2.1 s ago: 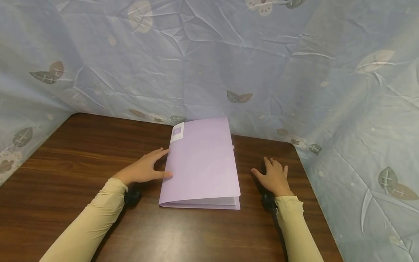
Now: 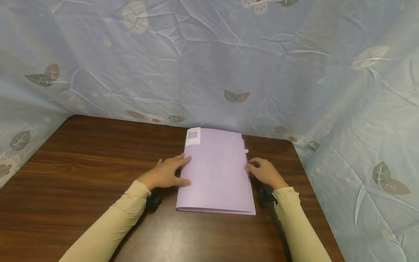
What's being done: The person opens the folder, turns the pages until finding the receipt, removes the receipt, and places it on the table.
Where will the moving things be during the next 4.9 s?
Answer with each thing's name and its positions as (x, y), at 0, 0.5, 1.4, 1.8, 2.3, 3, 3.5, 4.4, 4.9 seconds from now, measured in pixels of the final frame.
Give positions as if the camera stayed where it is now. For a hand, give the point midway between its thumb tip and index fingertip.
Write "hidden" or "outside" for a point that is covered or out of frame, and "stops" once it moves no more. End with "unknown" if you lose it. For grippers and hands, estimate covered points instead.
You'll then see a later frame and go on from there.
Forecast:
right hand: (246, 164) (247, 165) (246, 167) (247, 168) (247, 170) (247, 171) (247, 173) (243, 177) (243, 176)

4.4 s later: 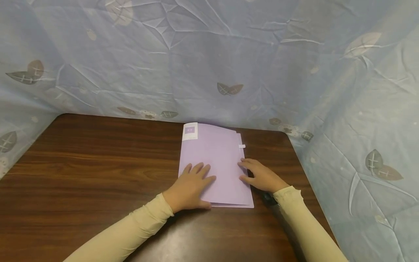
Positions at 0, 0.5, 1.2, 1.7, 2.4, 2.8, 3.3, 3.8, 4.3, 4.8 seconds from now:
purple folder: (213, 164) (213, 165) (211, 166) (213, 164) (212, 161) (206, 161) (201, 160) (187, 161) (181, 159) (179, 160)
left hand: (213, 192) (226, 195) (222, 194) (222, 192) (219, 178) (201, 169) (193, 168) (172, 163) (150, 168) (158, 174)

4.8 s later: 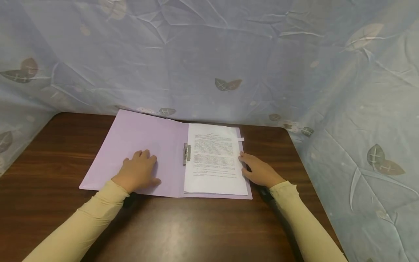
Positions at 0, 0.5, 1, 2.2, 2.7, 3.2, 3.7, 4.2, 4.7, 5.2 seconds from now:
left hand: (157, 172) (166, 164) stops

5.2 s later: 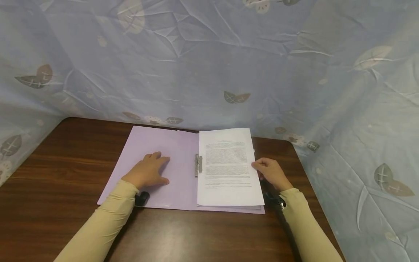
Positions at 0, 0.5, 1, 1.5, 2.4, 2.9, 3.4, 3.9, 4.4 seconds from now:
purple folder: (191, 170) (200, 172) (202, 173) (203, 172) hidden hidden (202, 171) stops
white printed page: (228, 167) (239, 170) (240, 171) (241, 172) (241, 166) (239, 162) (226, 158) (206, 162) (189, 164)
right hand: (251, 165) (262, 169) (263, 170) (263, 170) (265, 161) (260, 149) (234, 137) (206, 137) (183, 145)

